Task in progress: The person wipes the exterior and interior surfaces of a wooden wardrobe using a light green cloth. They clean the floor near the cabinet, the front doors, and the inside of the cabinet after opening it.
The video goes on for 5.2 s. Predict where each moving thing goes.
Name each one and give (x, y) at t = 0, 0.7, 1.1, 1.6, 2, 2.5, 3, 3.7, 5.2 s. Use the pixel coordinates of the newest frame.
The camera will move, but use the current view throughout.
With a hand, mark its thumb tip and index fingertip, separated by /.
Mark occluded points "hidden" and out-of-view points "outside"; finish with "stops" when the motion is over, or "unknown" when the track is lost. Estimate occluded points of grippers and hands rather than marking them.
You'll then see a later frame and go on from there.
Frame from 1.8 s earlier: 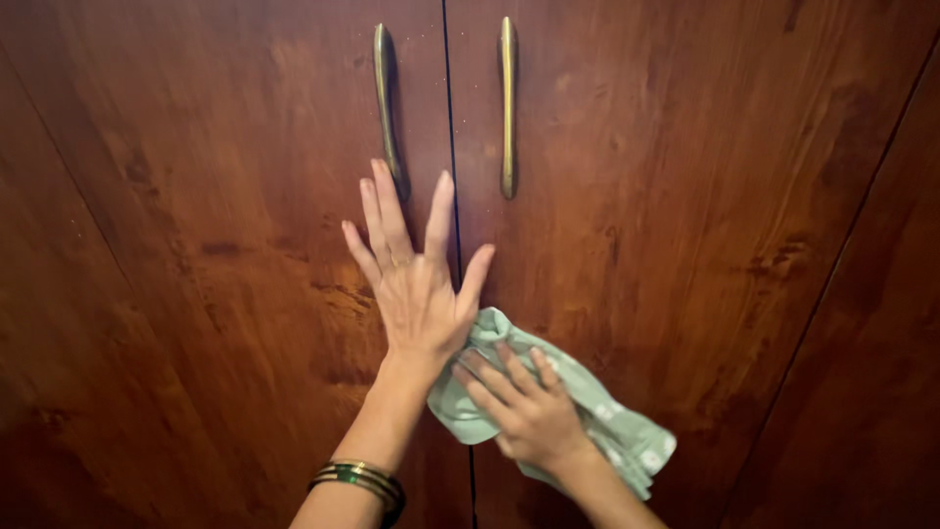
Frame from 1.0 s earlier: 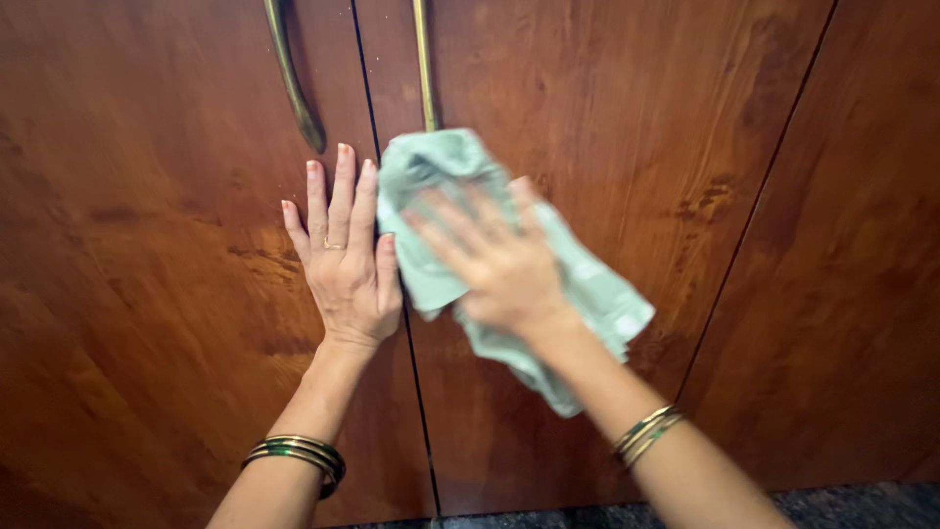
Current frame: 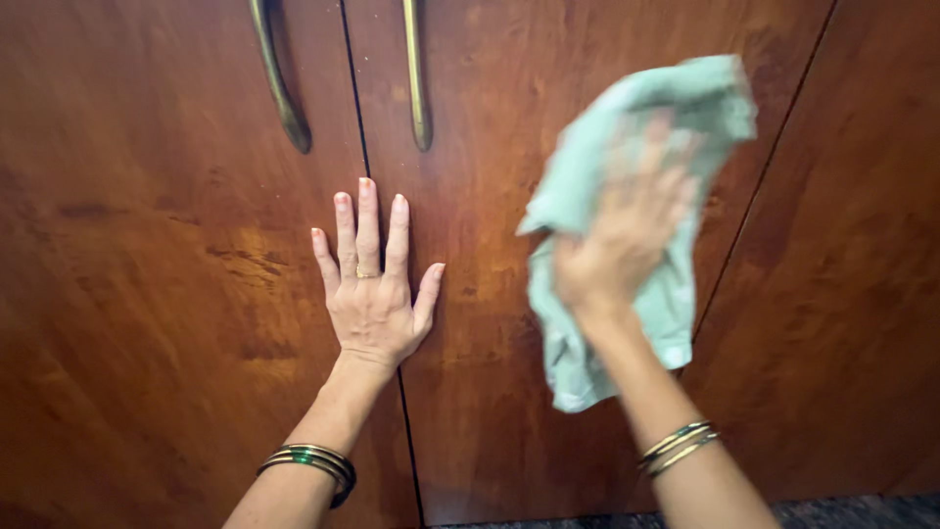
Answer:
light green patterned cloth: (632, 220) (527, 287) (520, 313) (485, 418) (471, 311) (565, 291) (650, 409) (669, 420) (503, 459)
left hand: (437, 264)/(398, 202) (568, 374)/(526, 288) (544, 318)/(521, 250) (511, 395)/(470, 374) (517, 308)/(465, 265) (617, 298)/(585, 243) (666, 434)/(720, 384) (676, 439)/(717, 387) (540, 451)/(501, 420)
right hand: (563, 209)/(620, 136) (499, 279)/(512, 214) (588, 344)/(590, 321) (600, 398)/(589, 388) (639, 383)/(626, 370) (694, 402)/(674, 389) (758, 410)/(738, 392) (752, 412)/(732, 393) (635, 418)/(621, 402)

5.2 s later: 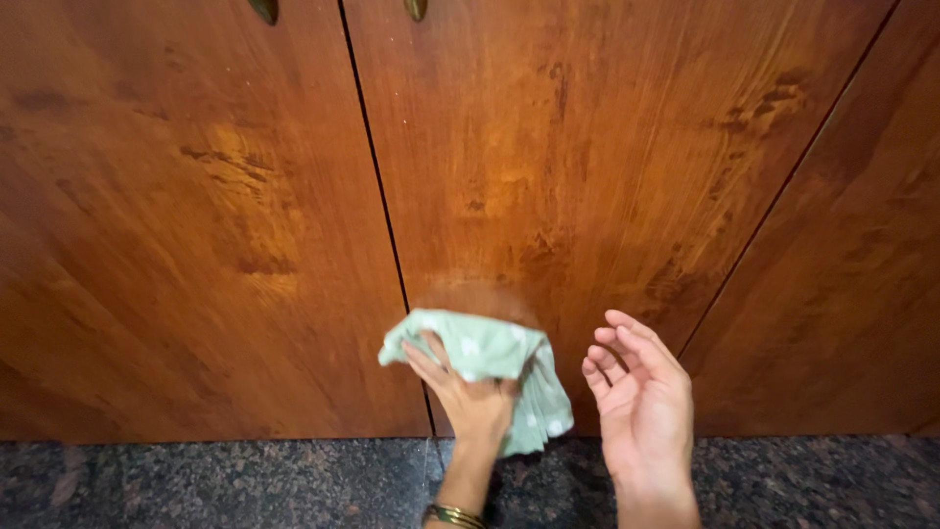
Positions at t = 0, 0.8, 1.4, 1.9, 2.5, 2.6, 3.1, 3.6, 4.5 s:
light green patterned cloth: (485, 370) (494, 309) (565, 345) (640, 367) (720, 283) (678, 328) (674, 268) (536, 364) (481, 395)
left hand: (525, 365)/(486, 331) (549, 313)/(511, 284) (612, 349)/(628, 306) (658, 383)/(716, 350) (729, 316)/(763, 262) (697, 347)/(724, 300) (712, 288)/(705, 228) (570, 381)/(567, 338) (476, 351)/(449, 357)
right hand: (632, 335)/(618, 317) (672, 342)/(655, 324) (718, 351)/(702, 333) (797, 360)/(780, 341) (749, 352)/(733, 335) (747, 351)/(731, 335) (723, 347)/(710, 333) (613, 354)/(599, 341) (593, 366)/(578, 353)

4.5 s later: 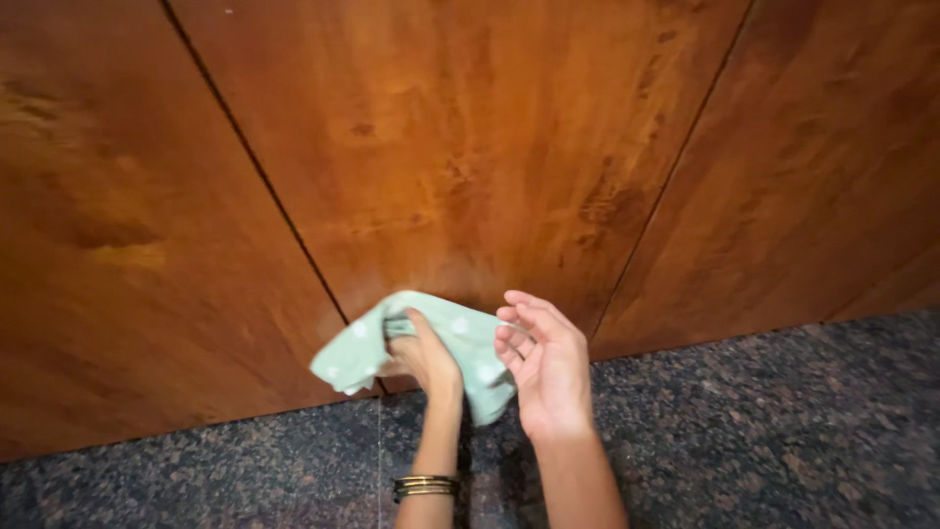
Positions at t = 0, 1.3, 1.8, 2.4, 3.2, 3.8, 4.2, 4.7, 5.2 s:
light green patterned cloth: (426, 350) (517, 296) (593, 256) (572, 317) (537, 334) (488, 364) (446, 330) (432, 313) (538, 313)
left hand: (414, 306)/(389, 315) (546, 312)/(576, 267) (609, 275)/(663, 234) (579, 343)/(595, 312) (425, 283)/(283, 275) (333, 294)/(262, 345) (295, 304)/(289, 349) (303, 338)/(339, 336) (327, 330)/(357, 330)
right hand: (526, 305)/(512, 294) (576, 298)/(564, 285) (638, 293)/(627, 279) (596, 306)/(597, 298) (564, 303)/(604, 306) (482, 348)/(476, 321) (420, 341)/(384, 318) (421, 322)/(393, 295) (536, 308)/(546, 283)

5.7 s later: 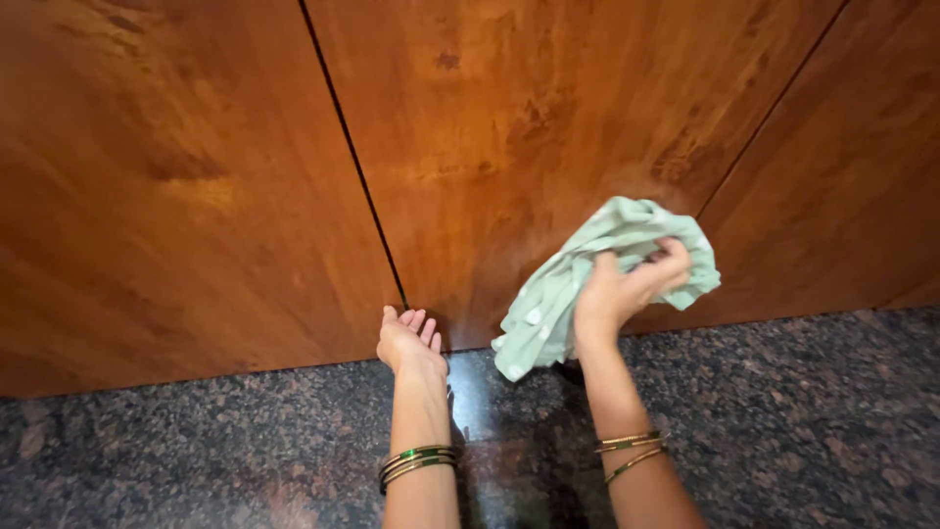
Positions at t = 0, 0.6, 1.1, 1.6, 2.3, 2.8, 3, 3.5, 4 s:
light green patterned cloth: (605, 276) (403, 369) (612, 336) (482, 335) (443, 340) (615, 366) (577, 360) (331, 344) outside
left hand: (386, 308)/(412, 309) (376, 311)/(395, 311) (357, 334)/(378, 333) (370, 328)/(389, 329) (364, 345)/(385, 341) (355, 344)/(377, 342) (342, 348)/(364, 346) (250, 379)/(278, 373) outside/(133, 462)
right hand: (611, 258)/(658, 249) (450, 325)/(440, 319) (629, 299)/(650, 291) (467, 341)/(436, 306) (426, 351)/(388, 327) (618, 346)/(653, 330) (595, 320)/(631, 326) (370, 300)/(354, 290) (147, 446)/(125, 444)

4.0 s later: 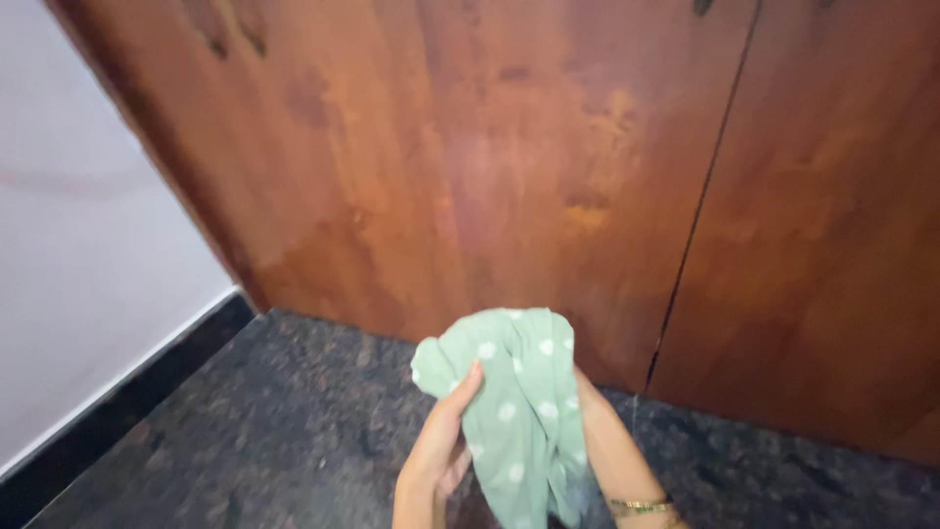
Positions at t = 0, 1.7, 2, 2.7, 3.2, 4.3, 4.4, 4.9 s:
light green patterned cloth: (511, 404) outside outside outside outside outside outside outside
left hand: (464, 357)/(497, 355) outside outside outside outside outside outside outside

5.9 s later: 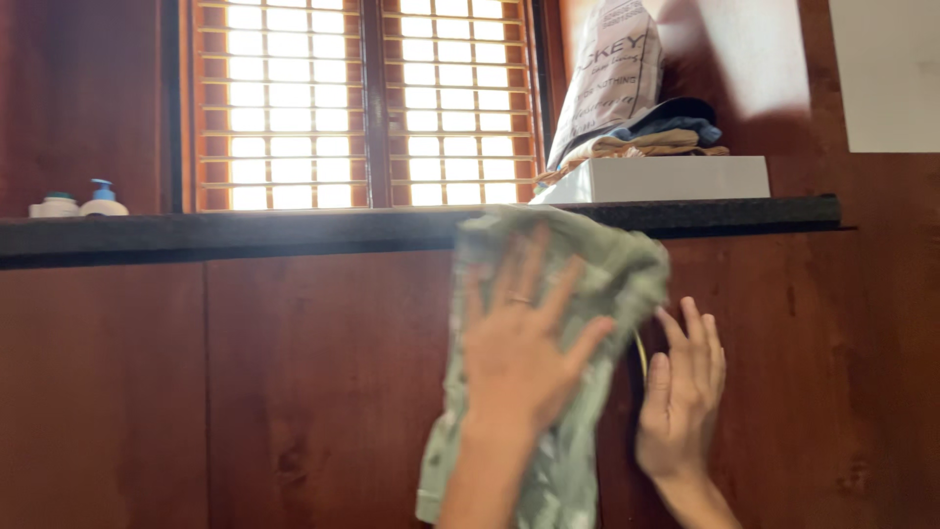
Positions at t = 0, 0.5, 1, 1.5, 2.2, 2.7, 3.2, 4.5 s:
light green patterned cloth: (540, 360) (583, 398) (374, 376) (417, 503) outside (366, 427) (444, 454) (516, 510)
left hand: (603, 326)/(571, 256) (616, 402)/(598, 326) (393, 320)/(339, 262) (440, 501)/(423, 420) outside/(362, 498) (397, 374)/(344, 317) (480, 417)/(459, 345) (537, 504)/(537, 430)
right hand: (660, 355)/(665, 314) (662, 373)/(663, 326) (665, 364)/(660, 323) (660, 374)/(654, 334) (618, 408)/(661, 348) (611, 404)/(655, 347) (622, 403)/(664, 346) (560, 509)/(580, 489)

